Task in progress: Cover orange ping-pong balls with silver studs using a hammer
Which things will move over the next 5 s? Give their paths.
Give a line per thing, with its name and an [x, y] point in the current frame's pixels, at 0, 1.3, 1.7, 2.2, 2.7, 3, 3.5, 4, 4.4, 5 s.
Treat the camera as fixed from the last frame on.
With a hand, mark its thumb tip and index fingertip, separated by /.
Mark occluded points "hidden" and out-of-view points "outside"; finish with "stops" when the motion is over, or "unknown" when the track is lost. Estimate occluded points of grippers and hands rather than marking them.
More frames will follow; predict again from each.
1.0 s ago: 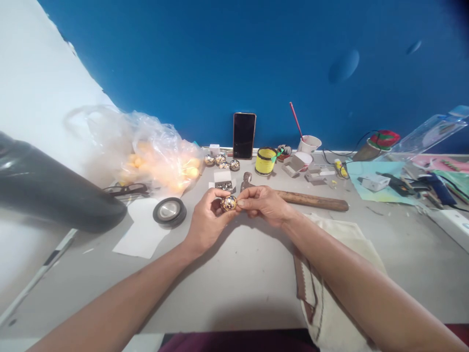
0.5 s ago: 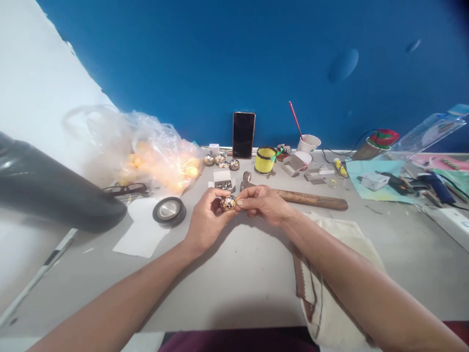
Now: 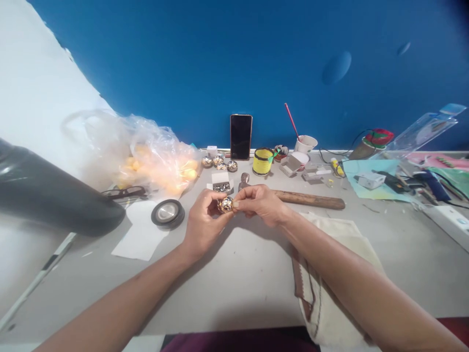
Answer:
claw hammer with wooden handle: [290, 197] [290, 198] [282, 192] [274, 191] [275, 193] [277, 194] [287, 193] [292, 193] [291, 197] [288, 197]
left hand: [236, 208]/[226, 199] [232, 204]/[230, 195] [232, 208]/[227, 195] [235, 209]/[229, 197] [235, 211]/[227, 198] [236, 212]/[228, 199] [233, 212]/[227, 200] [232, 205]/[228, 201] [232, 206]/[229, 202] [221, 191]/[219, 198]
right hand: [233, 208]/[235, 206] [257, 196]/[261, 192] [249, 190]/[261, 190] [244, 193]/[255, 192] [243, 196]/[253, 194] [244, 196]/[255, 194] [256, 190]/[262, 187] [257, 195]/[262, 190] [257, 197]/[261, 192] [237, 187]/[236, 191]

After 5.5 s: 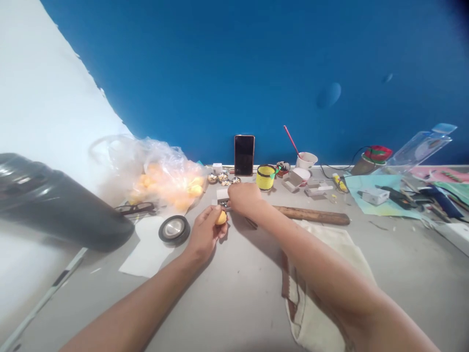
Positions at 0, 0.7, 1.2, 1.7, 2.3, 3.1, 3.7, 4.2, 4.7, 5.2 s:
left hand: [223, 205]/[224, 214] [224, 206]/[227, 215] [223, 206]/[226, 215] [225, 206]/[227, 218] [238, 222]/[233, 209] [238, 221]/[229, 210] [239, 224]/[229, 212] [240, 223]/[231, 212] [242, 226]/[231, 212] [234, 219]/[232, 212]
right hand: [234, 199]/[234, 196] [229, 203]/[232, 199] [228, 201]/[229, 204] [231, 202]/[226, 203] [227, 203]/[228, 202] [232, 218]/[235, 216] [234, 218]/[237, 217] [235, 221]/[237, 220] [234, 220]/[240, 218] [244, 202]/[253, 203]

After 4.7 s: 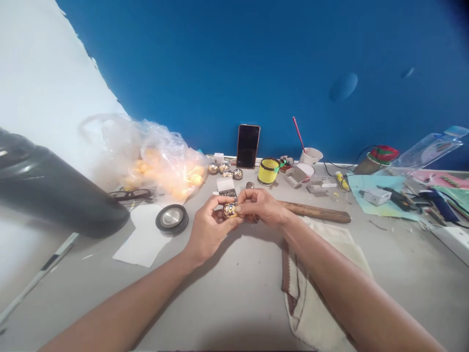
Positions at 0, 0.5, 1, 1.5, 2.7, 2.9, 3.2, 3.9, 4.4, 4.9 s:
orange ping-pong ball partly covered in silver studs: [229, 210] [230, 210] [226, 208] [223, 210] [225, 211] [228, 209] [228, 209] [221, 204] [218, 204] [216, 201]
claw hammer with wooden handle: [295, 208] [295, 208] [295, 206] [280, 205] [281, 211] [292, 205] [304, 204] [295, 210] stops
left hand: [243, 218]/[232, 204] [236, 211]/[233, 203] [234, 214]/[228, 201] [235, 214]/[229, 205] [238, 217]/[229, 207] [237, 215]/[228, 204] [236, 215]/[231, 204] [230, 209]/[222, 200] [225, 205]/[217, 199] [224, 205]/[219, 200]
right hand: [235, 212]/[241, 210] [247, 194]/[254, 196] [257, 199]/[261, 200] [244, 201]/[239, 198] [246, 202]/[242, 205] [251, 193]/[255, 199] [259, 198]/[263, 193] [255, 202]/[260, 198] [243, 189]/[243, 193] [230, 192]/[230, 195]

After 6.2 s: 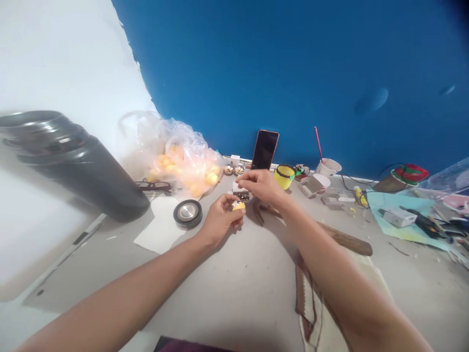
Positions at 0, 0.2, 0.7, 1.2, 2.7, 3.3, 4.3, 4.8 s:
orange ping-pong ball partly covered in silver studs: [238, 206] [240, 207] [239, 208] [241, 209] [245, 208] [244, 207] [231, 215] [241, 207]
left hand: [246, 211]/[237, 202] [248, 215]/[240, 202] [247, 212]/[244, 201] [247, 208]/[246, 203] [252, 211]/[245, 203] [251, 210]/[247, 201] [240, 201]/[240, 209] [251, 215]/[249, 203]
right hand: [240, 183]/[236, 185] [246, 181]/[243, 182] [254, 203]/[257, 202] [252, 202]/[252, 201] [251, 206]/[250, 205] stops

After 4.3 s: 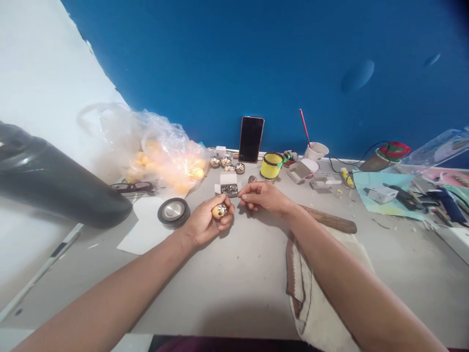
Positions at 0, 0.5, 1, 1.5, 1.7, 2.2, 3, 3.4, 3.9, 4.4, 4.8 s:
orange ping-pong ball partly covered in silver studs: [219, 211] [228, 202] [231, 204] [230, 205] [230, 207] stops
left hand: [227, 195]/[227, 204] [239, 210]/[237, 197] [239, 211]/[235, 196] [241, 206]/[233, 199] [241, 208]/[233, 198] [239, 212]/[235, 203] [239, 210]/[235, 205] stops
right hand: [240, 200]/[240, 198] [239, 199]/[240, 199] [240, 199]/[241, 198] [236, 205]/[238, 203] [235, 207]/[238, 205] [236, 209]/[238, 208] stops

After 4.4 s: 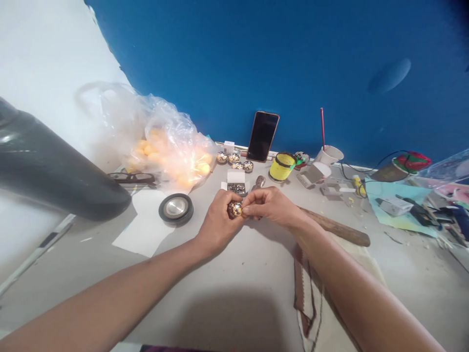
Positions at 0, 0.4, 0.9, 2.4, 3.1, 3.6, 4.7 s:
orange ping-pong ball partly covered in silver studs: [235, 209] [235, 210] [236, 210] [235, 210] [234, 211] [237, 214] [234, 199]
left hand: [247, 210]/[241, 206] [248, 211]/[241, 207] [246, 212]/[241, 207] [247, 211]/[239, 209] [246, 212]/[239, 209] [243, 217]/[241, 215] [240, 205]/[238, 194]
right hand: [243, 213]/[244, 212] [243, 212]/[246, 211] [245, 213]/[246, 212] [242, 213]/[245, 213] [244, 214]/[245, 213] [248, 216]/[247, 217] [267, 197]/[272, 198]

